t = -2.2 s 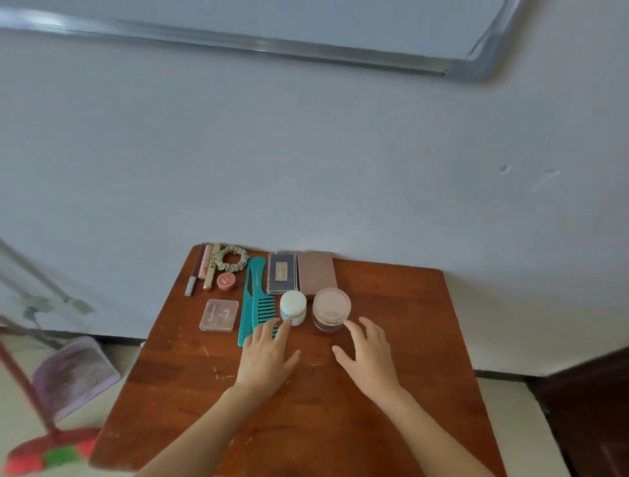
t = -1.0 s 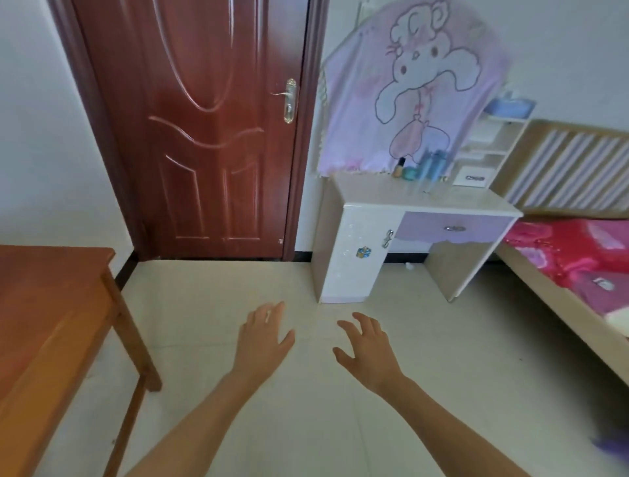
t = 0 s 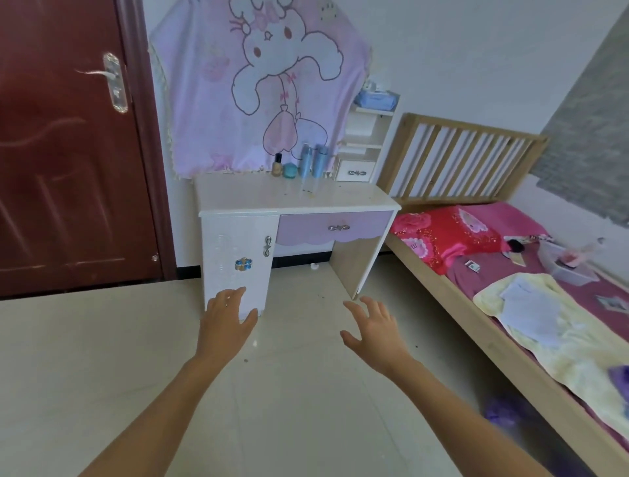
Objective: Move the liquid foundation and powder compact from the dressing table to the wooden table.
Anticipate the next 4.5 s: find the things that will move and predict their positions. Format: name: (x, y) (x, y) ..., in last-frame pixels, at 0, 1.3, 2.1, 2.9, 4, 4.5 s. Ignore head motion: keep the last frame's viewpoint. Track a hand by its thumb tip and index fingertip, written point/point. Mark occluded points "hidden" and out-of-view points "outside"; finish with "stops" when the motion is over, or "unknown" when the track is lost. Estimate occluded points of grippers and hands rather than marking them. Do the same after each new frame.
beige foundation bottle with black cap: (277, 166) (277, 166) (277, 166) (277, 166) (267, 168) (246, 200)
round teal jar: (290, 170) (290, 170) (290, 170) (290, 170) (282, 171) (255, 197)
left hand: (252, 308)/(242, 287) (298, 209)/(287, 202) (276, 179)/(267, 176) (281, 164)/(274, 161) (269, 165)/(263, 168) (245, 196)/(245, 205)
right hand: (340, 326)/(344, 295) (343, 215)/(342, 203) (302, 179)/(300, 173) (291, 168)/(289, 163) (282, 172)/(274, 165) (260, 198)/(245, 194)

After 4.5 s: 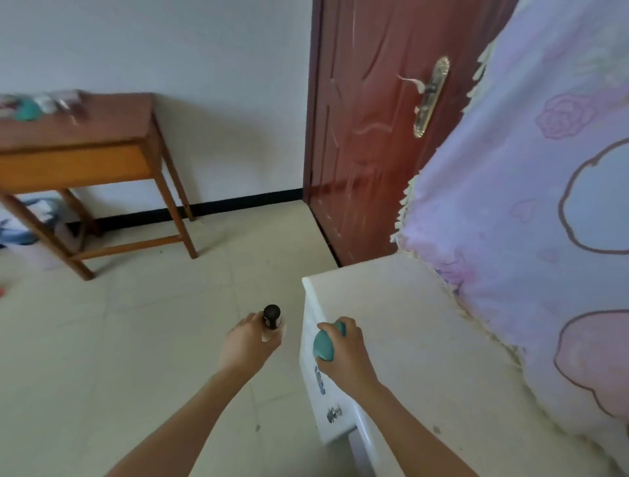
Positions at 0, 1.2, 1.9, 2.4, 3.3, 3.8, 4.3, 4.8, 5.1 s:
beige foundation bottle with black cap: (272, 324) outside outside outside (32, 99) (44, 104) stops
round teal jar: (327, 343) outside outside (35, 152) (69, 110) stops
left hand: (279, 319)/(266, 326) outside outside outside (38, 96)/(32, 100) (46, 100)/(43, 103) (36, 112)/(35, 110) (72, 115)/(80, 115) (52, 140)/(67, 141)
right hand: (319, 355)/(316, 322) outside outside (16, 154)/(19, 140) (54, 109)/(57, 99) (53, 108)/(61, 98) (58, 113)/(66, 101) (88, 129)/(108, 119) (43, 162)/(67, 154)

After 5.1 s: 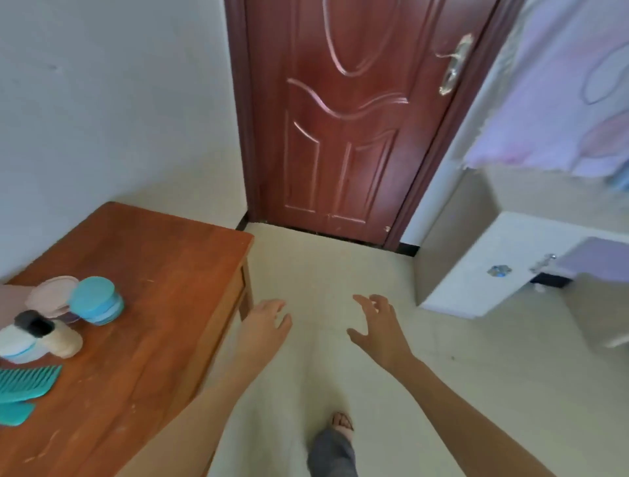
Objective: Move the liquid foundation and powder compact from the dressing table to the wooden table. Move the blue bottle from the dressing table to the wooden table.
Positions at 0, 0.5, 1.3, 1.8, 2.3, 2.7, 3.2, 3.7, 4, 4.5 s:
left hand: (287, 310)/(284, 298) (515, 413)/(483, 367) outside outside outside outside outside outside outside outside
right hand: (347, 325)/(353, 290) outside/(618, 436) outside outside outside outside outside outside outside outside

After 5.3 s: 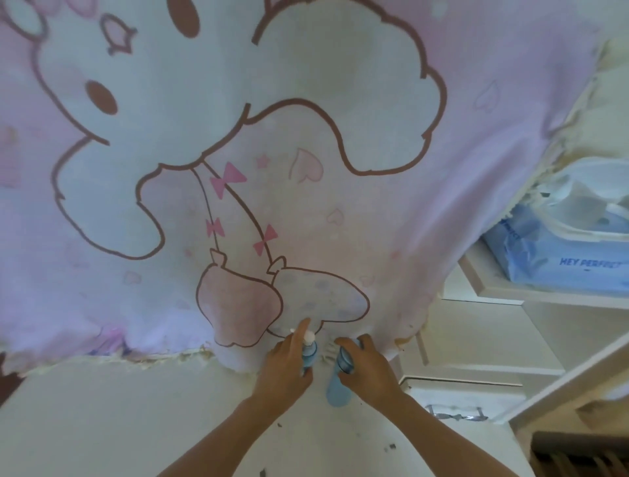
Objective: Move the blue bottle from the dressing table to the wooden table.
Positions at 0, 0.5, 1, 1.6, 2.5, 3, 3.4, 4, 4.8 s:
blue bottle with white pump: (307, 356) (240, 419) outside hidden hidden hidden hidden hidden hidden
blue bottle with blue cap: (343, 374) (298, 408) outside hidden hidden hidden hidden hidden hidden
left hand: (313, 362)/(316, 313) (247, 436)/(238, 424) outside unknown
right hand: (341, 368)/(332, 334) (294, 409)/(283, 368) outside unknown

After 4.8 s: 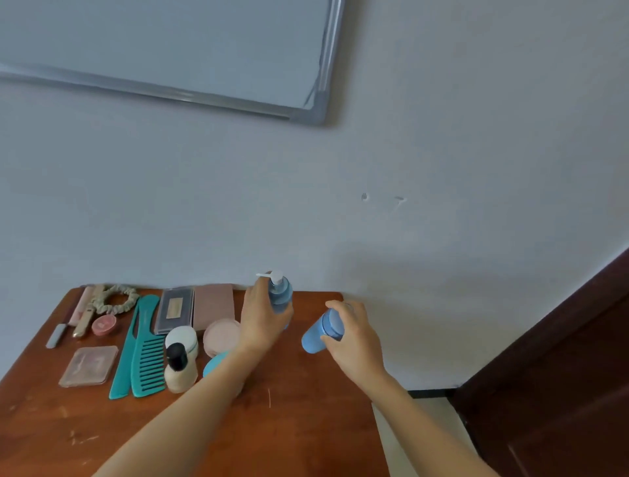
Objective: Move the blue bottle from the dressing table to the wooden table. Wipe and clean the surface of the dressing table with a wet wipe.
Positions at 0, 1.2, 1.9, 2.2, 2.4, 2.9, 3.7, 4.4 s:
blue bottle with white pump: (280, 298) (262, 281) (262, 281) (262, 281) (262, 281) hidden hidden hidden
blue bottle with blue cap: (322, 331) (292, 281) (292, 281) (292, 281) (292, 281) hidden hidden hidden
left hand: (283, 303)/(275, 295) (267, 293)/(256, 273) (261, 378)/(260, 350) (314, 431)/(320, 399) outside/(374, 475) unknown
right hand: (326, 334)/(325, 301) (296, 314)/(308, 272) (316, 384)/(319, 352) outside/(396, 465) outside unknown

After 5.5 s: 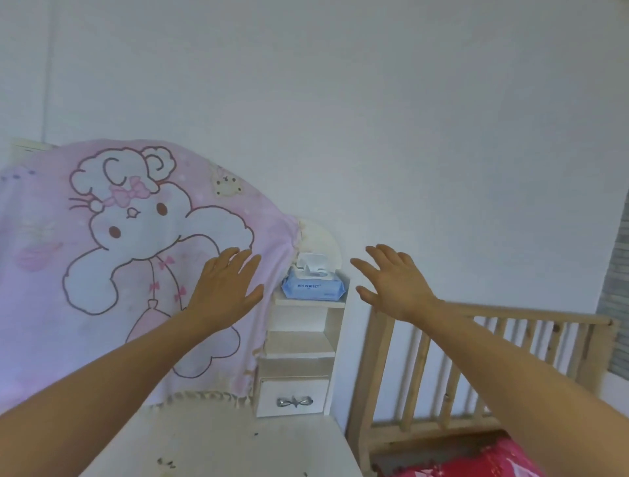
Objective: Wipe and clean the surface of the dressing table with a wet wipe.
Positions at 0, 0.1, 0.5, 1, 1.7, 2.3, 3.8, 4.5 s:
white wet wipe: hidden hidden hidden hidden hidden hidden (327, 252) (356, 297)
left hand: (258, 284)/(248, 267) (263, 273)/(251, 260) (302, 303)/(293, 294) (305, 292)/(299, 280) (305, 284)/(296, 283) (304, 286)/(294, 285) (311, 282)/(297, 268) (298, 307)/(291, 295)
right hand: (355, 280)/(351, 250) (353, 261)/(352, 236) (361, 294)/(358, 275) (335, 270)/(331, 263) (314, 273)/(314, 278) (313, 272)/(317, 277) (344, 229)/(340, 229) (344, 263)/(346, 266)

